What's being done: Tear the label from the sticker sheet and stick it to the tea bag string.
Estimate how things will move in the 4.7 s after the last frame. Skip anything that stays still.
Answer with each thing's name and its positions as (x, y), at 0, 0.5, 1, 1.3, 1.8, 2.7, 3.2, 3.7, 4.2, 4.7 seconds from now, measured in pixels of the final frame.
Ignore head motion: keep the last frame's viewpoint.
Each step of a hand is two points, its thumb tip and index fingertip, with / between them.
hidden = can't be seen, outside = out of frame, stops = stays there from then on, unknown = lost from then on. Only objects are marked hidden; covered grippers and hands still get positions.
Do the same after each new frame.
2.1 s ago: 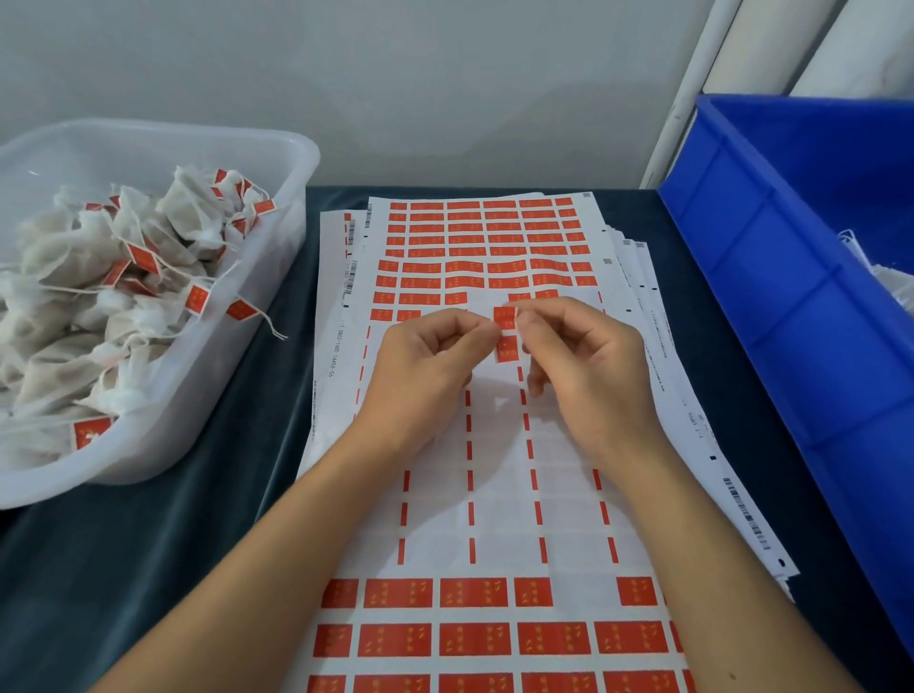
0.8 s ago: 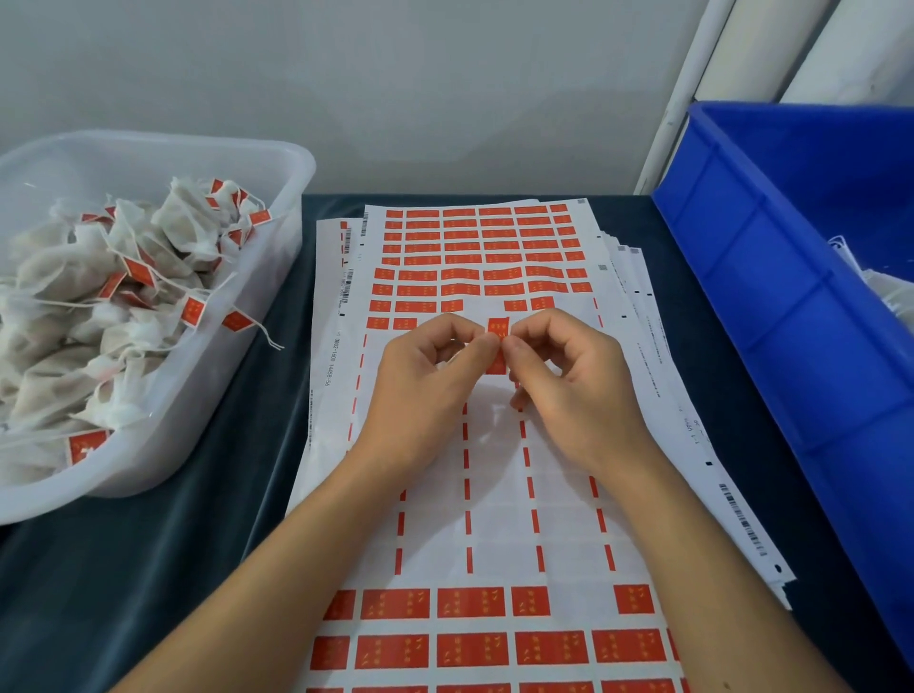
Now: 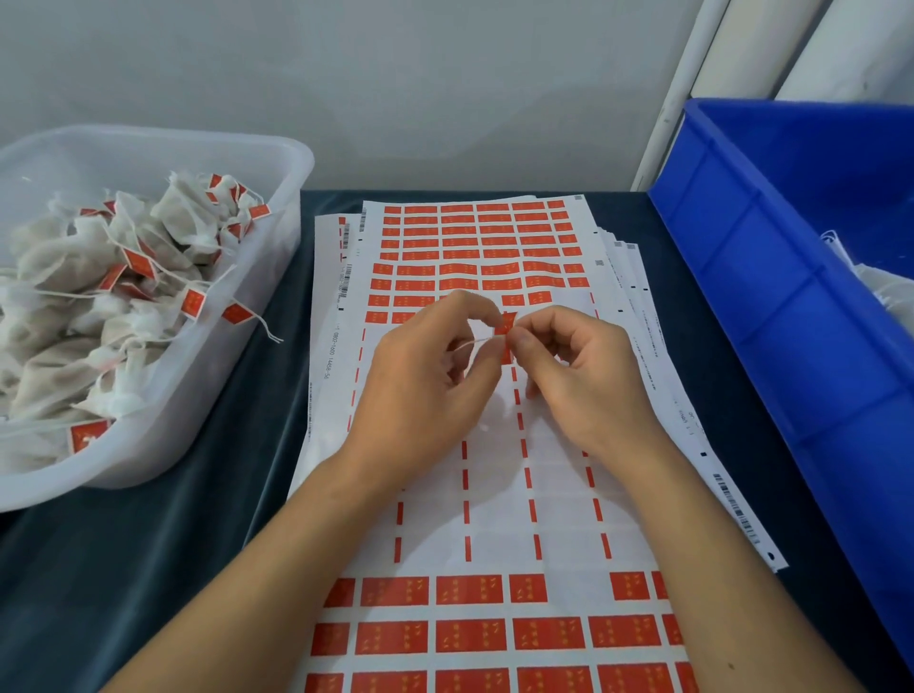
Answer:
red label: (506, 332) (502, 343) (496, 354) (496, 355) (498, 356) (498, 351) (505, 362) stops
white tea bag with string: (460, 366) (454, 359) (447, 347) (447, 349) (449, 350) (449, 348) (454, 355) (452, 357) (456, 357) (457, 351)
left hand: (497, 336)/(503, 321) (493, 339)/(497, 326) (492, 335)/(499, 342) (493, 336)/(502, 340) (495, 338)/(502, 341) (492, 336)/(494, 355) (501, 343)/(503, 355) (492, 346)/(494, 357) (484, 351)/(494, 362) (495, 347)/(492, 353)
right hand: (514, 328)/(503, 332) (511, 333)/(511, 332) (514, 326)/(511, 327) (514, 328)/(510, 330) (517, 329)/(509, 332) (508, 350)/(497, 325) (512, 337)/(503, 350) (512, 342)/(507, 354) (508, 353)/(504, 361) (506, 347)/(504, 356)

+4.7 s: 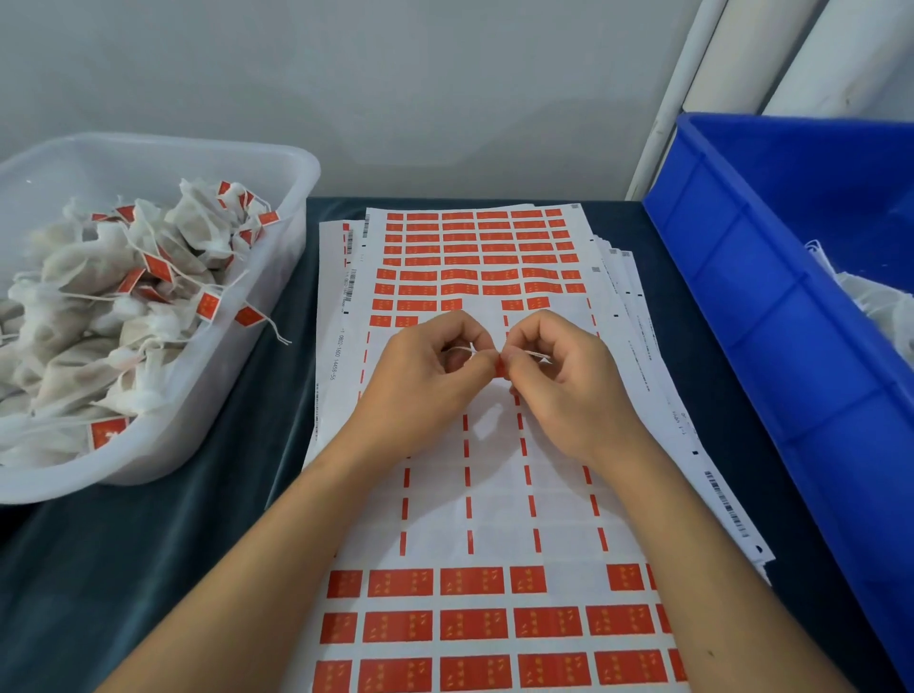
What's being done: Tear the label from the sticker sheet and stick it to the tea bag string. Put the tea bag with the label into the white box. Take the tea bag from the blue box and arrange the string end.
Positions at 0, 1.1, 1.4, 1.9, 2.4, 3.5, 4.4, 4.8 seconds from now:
red label: (501, 367) (133, 270) (119, 277) hidden hidden hidden hidden hidden
white tea bag with string: (460, 353) (78, 248) (106, 248) (108, 258) stops
white tea bag with string: hidden hidden hidden hidden hidden (650, 256) (484, 336) (494, 337)
left hand: (496, 349)/(493, 354) (40, 249)/(70, 220) (79, 261)/(95, 244) (486, 372)/(508, 361) (519, 381)/(535, 370) (519, 348)/(508, 309) (467, 323)/(464, 362) (492, 341)/(526, 326)
right hand: (507, 349)/(505, 357) (99, 267)/(81, 264) (138, 245)/(125, 258) (510, 379)/(498, 383) (761, 189)/(749, 194) (653, 193)/(652, 208) (502, 316)/(510, 291) (495, 328)/(495, 299)

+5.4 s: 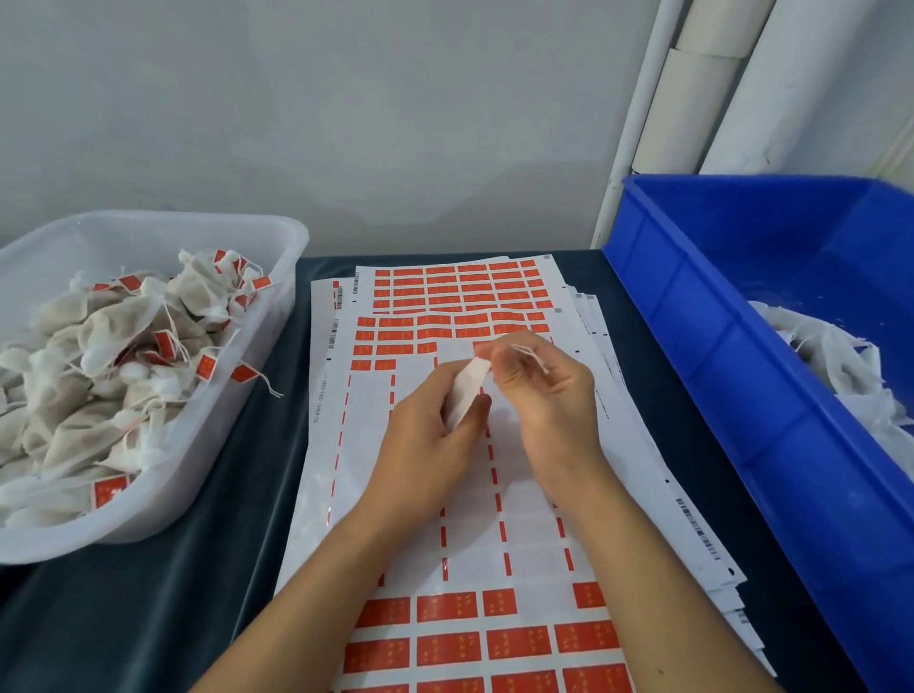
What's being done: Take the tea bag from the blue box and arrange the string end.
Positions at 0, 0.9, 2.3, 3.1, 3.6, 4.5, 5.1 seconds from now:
white tea bag with string: (466, 391) (487, 408) (483, 393) (470, 391) (449, 379) (469, 406) (443, 387)
left hand: (488, 385)/(490, 357) (505, 411)/(490, 435) (484, 393)/(485, 418) (478, 377)/(495, 404) (453, 360)/(478, 371) (482, 398)/(493, 407) (458, 369)/(464, 388)
right hand: (498, 340)/(478, 349) (579, 321)/(551, 326) (512, 350)/(523, 374) (502, 350)/(504, 377) (469, 386)/(472, 389) (483, 375)/(477, 383) (468, 385)/(460, 390)

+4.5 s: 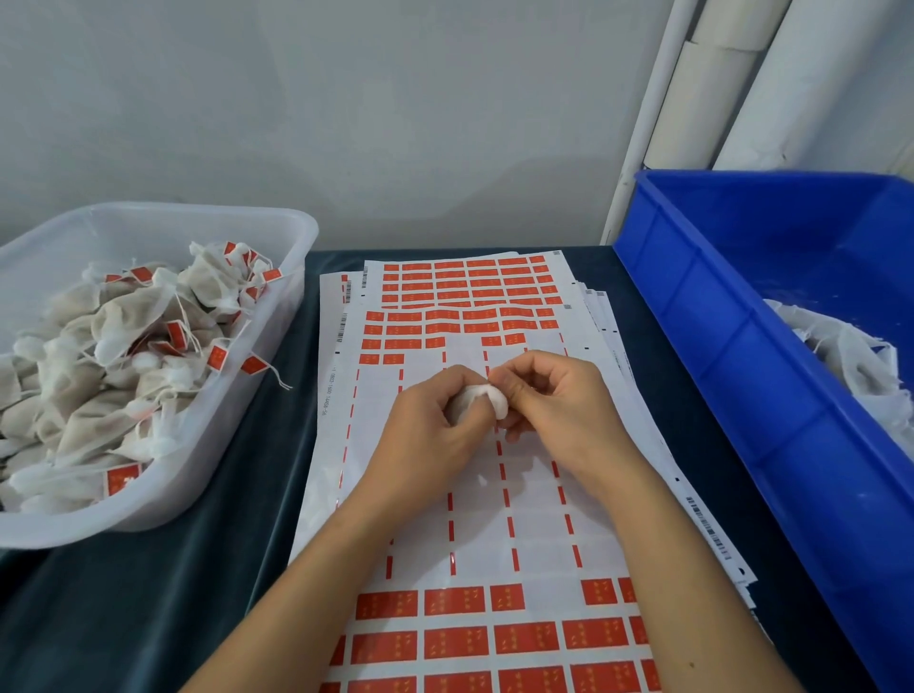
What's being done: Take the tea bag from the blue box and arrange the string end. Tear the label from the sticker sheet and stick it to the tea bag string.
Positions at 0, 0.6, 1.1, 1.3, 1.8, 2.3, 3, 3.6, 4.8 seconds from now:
white tea bag with string: (478, 402) (453, 382) (452, 390) (459, 389) (457, 380) (460, 390) (477, 397) (472, 407) (469, 422)
left hand: (492, 393)/(503, 402) (468, 364)/(474, 383) (470, 376)/(480, 392) (480, 371)/(491, 392) (464, 361)/(487, 389) (467, 366)/(492, 390) (482, 375)/(495, 379) (472, 387)/(496, 398) (473, 371)/(482, 386)
right hand: (493, 371)/(487, 378) (478, 380)/(469, 385) (480, 376)/(472, 365) (487, 371)/(484, 370) (480, 379)/(476, 370) (477, 382)/(480, 372) (522, 348)/(531, 347) (520, 351)/(526, 350) (505, 327)/(529, 331)

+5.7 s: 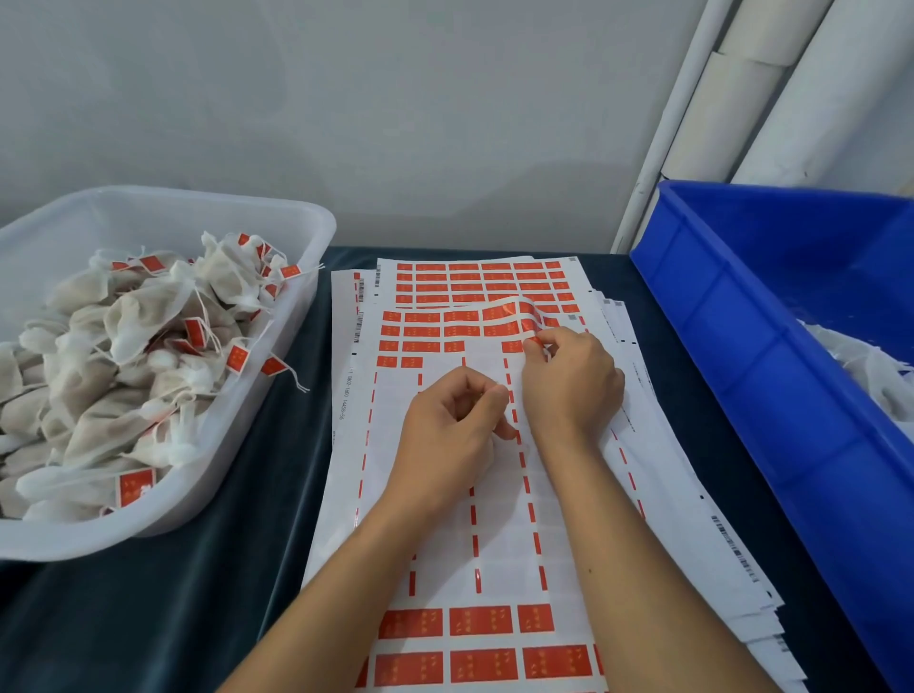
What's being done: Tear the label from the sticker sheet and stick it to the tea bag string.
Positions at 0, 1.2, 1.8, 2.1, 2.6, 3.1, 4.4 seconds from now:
red label: (520, 346) (524, 347) (524, 349) (523, 349) (520, 349) (531, 329) (563, 409)
left hand: (501, 384)/(511, 400) (501, 387)/(510, 403) (502, 388)/(512, 404) (501, 390)/(513, 405) (495, 384)/(506, 399) (493, 376)/(503, 390) (492, 369)/(507, 379)
right hand: (529, 334)/(546, 327) (550, 327)/(556, 343) (555, 338)/(556, 339) (550, 341)/(556, 340) (529, 339)/(545, 334) (558, 318)/(563, 320) (555, 369)/(533, 371)

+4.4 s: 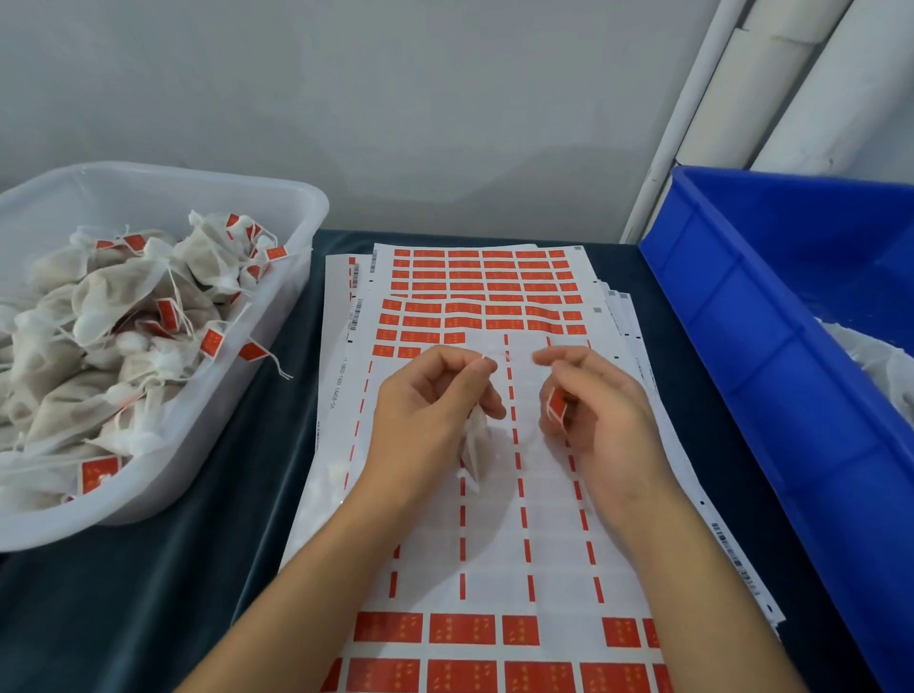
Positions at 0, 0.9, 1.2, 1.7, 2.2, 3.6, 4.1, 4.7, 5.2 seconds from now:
white tea bag with string: (477, 446) (492, 465) (492, 468) (491, 466) (486, 462) (488, 466) stops
red label: (557, 406) (560, 409) (560, 406) (582, 372) (546, 349) (515, 358) (507, 364) (514, 377) (517, 378)
left hand: (483, 361)/(498, 372) (514, 383)/(531, 397) (518, 390)/(536, 400) (505, 382)/(527, 398) (494, 369)/(511, 382) (505, 375)/(524, 383) (510, 372)/(519, 387) (503, 377)/(515, 401) (512, 372)/(524, 396)
right hand: (551, 363)/(527, 364) (548, 356)/(530, 361) (553, 352)/(535, 357) (600, 335)/(567, 333) (551, 356)/(547, 343) (527, 365)/(528, 361) (521, 368)/(525, 363) (549, 351)/(505, 362) (541, 358)/(521, 363)

